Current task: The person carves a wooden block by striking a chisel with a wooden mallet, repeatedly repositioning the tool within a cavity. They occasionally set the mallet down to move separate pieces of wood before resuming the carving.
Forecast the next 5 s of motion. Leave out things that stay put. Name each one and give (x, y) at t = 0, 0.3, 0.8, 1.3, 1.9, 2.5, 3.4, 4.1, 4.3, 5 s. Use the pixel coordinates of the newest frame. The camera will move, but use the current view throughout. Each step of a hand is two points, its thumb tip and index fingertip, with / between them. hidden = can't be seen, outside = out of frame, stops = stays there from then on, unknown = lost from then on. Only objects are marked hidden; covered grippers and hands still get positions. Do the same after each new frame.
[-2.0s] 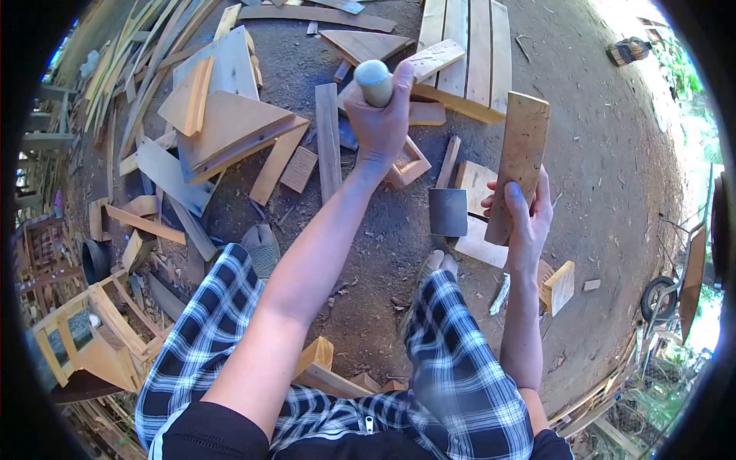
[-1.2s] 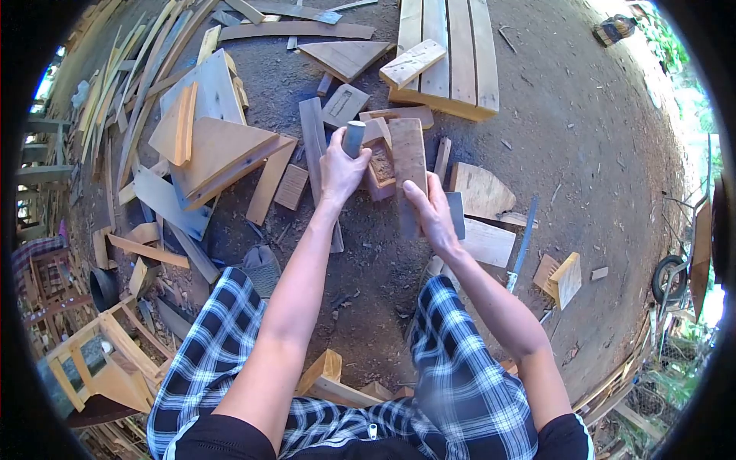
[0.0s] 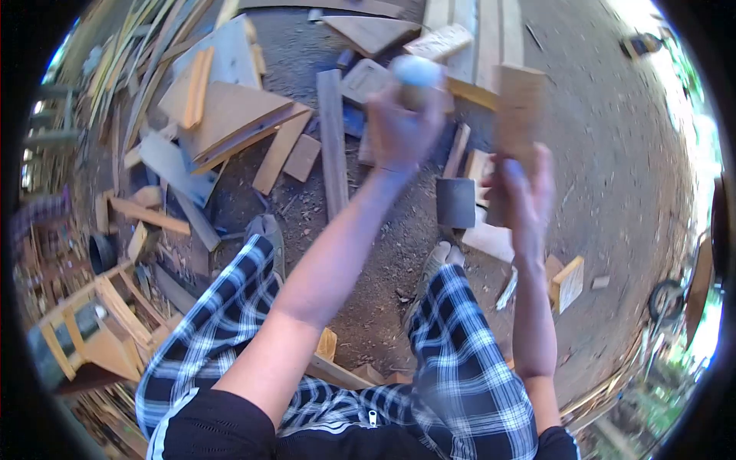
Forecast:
chisel with a round wooden handle: (414, 87) (458, 128) (447, 96) (358, 88) (457, 172) (455, 150) (440, 149) (453, 162) (448, 143) (344, 71)
long wooden block mallet: (516, 140) (534, 114) (587, 154) (544, 157) (627, 244) (567, 185) (560, 181) (577, 204) (529, 174) (543, 180)
left hand: (441, 82)/(432, 89) (495, 118)/(483, 109) (481, 98)/(468, 92) (395, 64)/(382, 87) (503, 162)/(481, 167) (497, 132)/(470, 145) (479, 124)/(449, 141) (498, 149)/(469, 157) (495, 129)/(467, 130) (366, 59)/(358, 59)
right hand: (510, 161)/(517, 146) (525, 163)/(568, 117) (569, 186)/(596, 146) (528, 186)/(558, 150) (587, 296)/(581, 204) (523, 239)/(585, 183) (528, 222)/(565, 177) (529, 259)/(571, 193) (500, 223)/(559, 175) (517, 217)/(556, 179)

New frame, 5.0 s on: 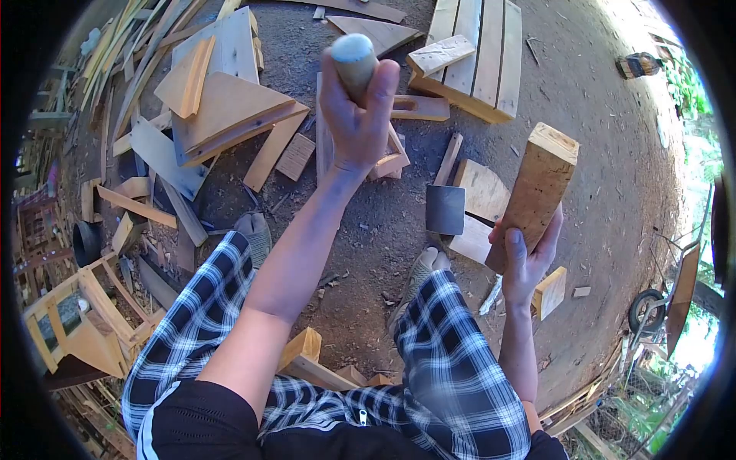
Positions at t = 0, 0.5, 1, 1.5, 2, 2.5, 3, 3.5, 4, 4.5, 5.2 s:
chisel with a round wooden handle: (357, 74) (443, 196) (445, 199) (436, 155) (340, 85) (432, 96) (471, 140) (455, 113) (353, 50) (369, 57) (394, 84)
long wooden block mallet: (536, 193) (554, 202) (575, 241) (549, 202) (536, 192) (553, 180) (624, 215) (537, 155) (511, 164) (499, 173) (514, 116)
left hand: (380, 65)/(371, 63) (477, 192)/(456, 185) (470, 199)/(462, 192) (466, 139)/(448, 149) (366, 71)/(366, 76) (473, 103)/(445, 89) (497, 144)/(487, 131) (479, 116)/(461, 110) (394, 13)/(370, 26) (410, 49)/(393, 69) (432, 78)/(418, 88)
right hand: (510, 227)/(547, 193) (526, 245)/(534, 208) (499, 270)/(534, 217) (512, 251)/(553, 197) (508, 231)/(547, 189) (524, 225)/(558, 180) (560, 245)/(592, 184) (516, 191)/(563, 146) (492, 196)/(535, 149) (483, 206)/(521, 164) (496, 162)/(538, 104)

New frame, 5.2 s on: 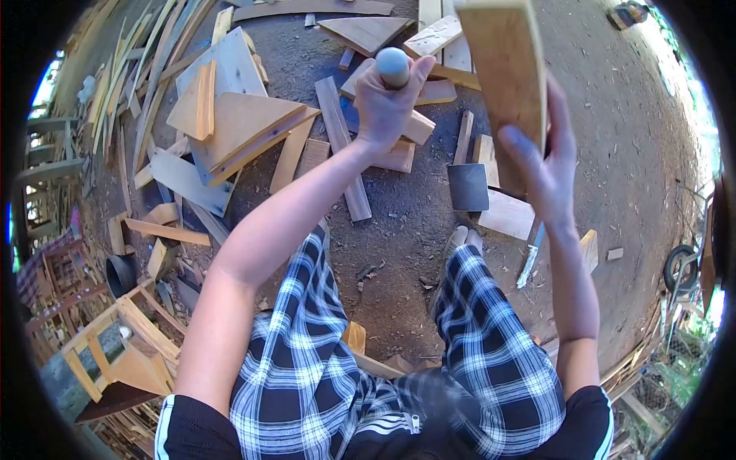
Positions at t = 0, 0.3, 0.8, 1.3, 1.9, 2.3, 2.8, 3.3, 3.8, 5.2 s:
chisel with a round wooden handle: (392, 74) (385, 86) (371, 148) (360, 149) (396, 113) (386, 120) (432, 51) (430, 50) (438, 55) (460, 63)
long wooden block mallet: (509, 83) (488, 88) (459, 153) (440, 146) (487, 132) (493, 142) (509, 141) (511, 142) (504, 145) (527, 28)
wooden block with a carved cavity: (403, 122) (403, 122) (403, 122) (403, 122) (425, 124) (420, 128) (413, 128) stops
left hand: (427, 62)/(416, 73) (426, 78)/(413, 91) (379, 156)/(374, 142) (366, 158)/(361, 150) (393, 125)/(415, 94) (396, 132)/(428, 104) (465, 19)/(451, 40) (464, 31)/(454, 56) (474, 42)/(464, 59) (489, 65)/(477, 73)
right hand: (500, 130)/(531, 67) (486, 136)/(513, 79) (459, 157)/(447, 159) (443, 146)/(428, 152) (489, 133)/(476, 135) (493, 143)/(482, 144) (509, 146)/(501, 142) (512, 148)/(505, 145) (504, 151)/(503, 144) (564, 92)/(567, 52)

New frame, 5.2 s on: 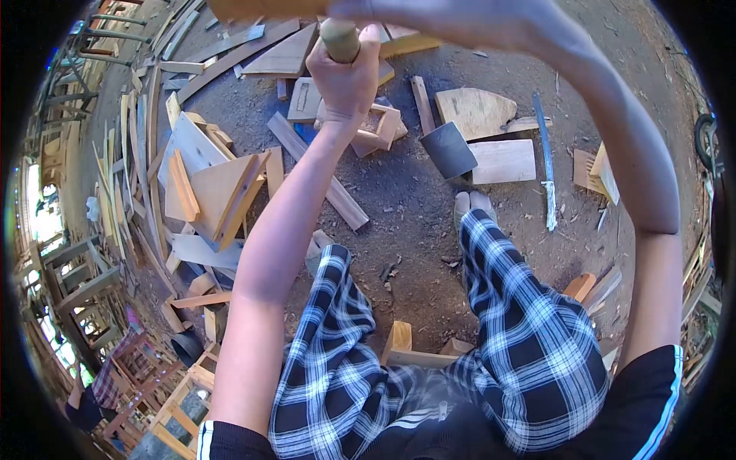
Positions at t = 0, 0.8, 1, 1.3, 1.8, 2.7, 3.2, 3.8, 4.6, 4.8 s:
chisel with a round wooden handle: (343, 48) (348, 66) (330, 57) (298, 85) (299, 65) (330, 37) (338, 44) (277, 85) (366, 51) (348, 39)
long wooden block mallet: (276, 7) (325, 20) (422, 34) (409, 123) (408, 131) (433, 40) outside (425, 83) (331, 10) (449, 22)
left hand: (371, 31)/(366, 47) (375, 36)/(369, 47) (360, 37)/(353, 52) (305, 51)/(303, 70) (319, 31)/(317, 56) (348, 16)/(341, 24) (367, 28)/(354, 34) (271, 42)/(278, 65) (398, 32)/(382, 40) (375, 32)/(369, 39)
right hand: (344, 31)/outside (369, 50)/outside (401, 60)/(409, 23) (419, 148)/(440, 126) (425, 158)/(439, 128) (426, 50)/(436, 47) outside (426, 95)/(436, 93) (379, 27)/outside outside

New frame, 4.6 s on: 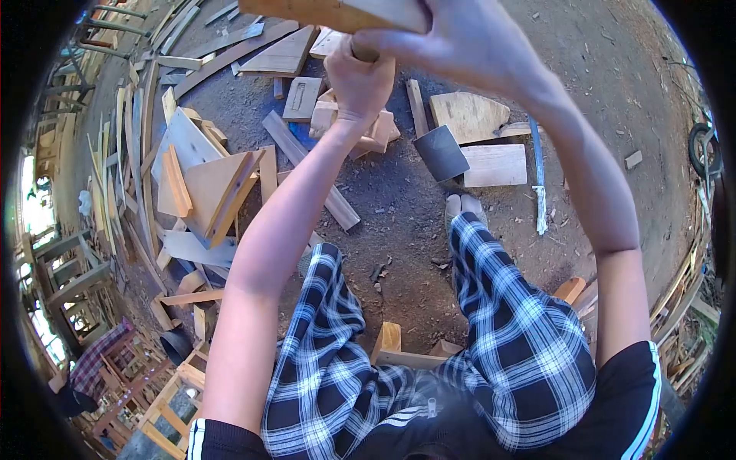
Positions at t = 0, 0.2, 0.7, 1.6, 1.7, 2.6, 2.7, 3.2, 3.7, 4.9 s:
chisel with a round wooden handle: (365, 53) (348, 41) (291, 76) (319, 64) (318, 66) (331, 51) (343, 48) (353, 47) (322, 54) (317, 64)
long wooden block mallet: (333, 11) (448, 28) (401, 35) (432, 48) (429, 52) (417, 54) (436, 57) (436, 45) (401, 45) (386, 123)
left hand: (396, 36)/(381, 42) (374, 35)/(368, 41) (305, 42)/(304, 51) (338, 29)/(334, 45) (340, 31)/(335, 46) (353, 35)/(349, 46) (365, 38)/(360, 48) (379, 41)/(372, 49) (349, 41)/(344, 48) (332, 31)/(329, 43)
right hand: (379, 30)/outside outside (392, 39)/(408, 24) (418, 42)/(428, 27) (414, 48)/(425, 28) (399, 50)/(414, 25) (411, 14)/outside outside (384, 73)/(405, 30) (390, 126)/(395, 130)

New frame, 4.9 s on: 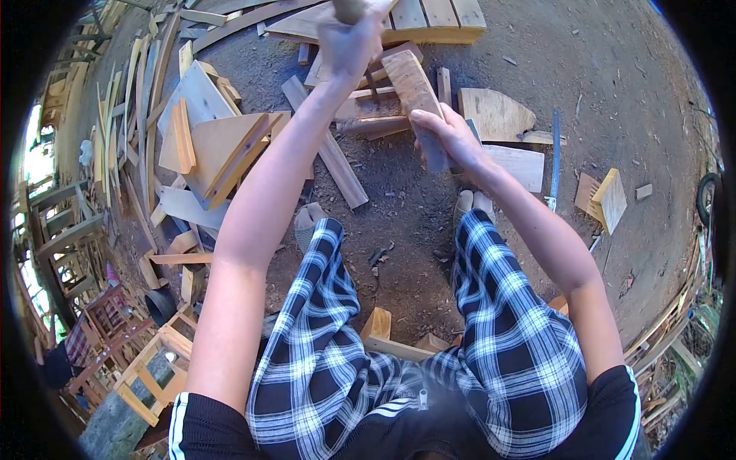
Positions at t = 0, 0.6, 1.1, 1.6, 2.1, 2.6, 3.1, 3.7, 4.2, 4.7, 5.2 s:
chisel with a round wooden handle: (357, 32) (351, 20) (326, 21) (370, 21) (358, 32) (333, 37) (335, 35) (367, 22) (375, 19) (298, 50) (329, 37)
long wooden block mallet: (415, 106) (418, 107) (417, 106) (487, 28) outside (433, 34) (423, 110) (471, 50) (429, 4) (450, 73) (453, 64)
left hand: (378, 2)/(373, 13) outside/(377, 17) outside/(347, 18) outside/(389, 18) (374, 6)/(381, 14) (356, 4)/(348, 21) outside/(348, 24) outside/(385, 10) (401, 13)/(395, 15) (299, 12)/(302, 31) (339, 0)/(338, 20)
right hand: (419, 109)/(422, 115) (417, 111)/(421, 116) (418, 111)/(423, 115) outside (396, 26)/outside (426, 52)/(442, 27) (422, 117)/(429, 116) (454, 36)/(459, 32) (416, 30)/outside (451, 75)/(452, 84) (455, 72)/(457, 77)

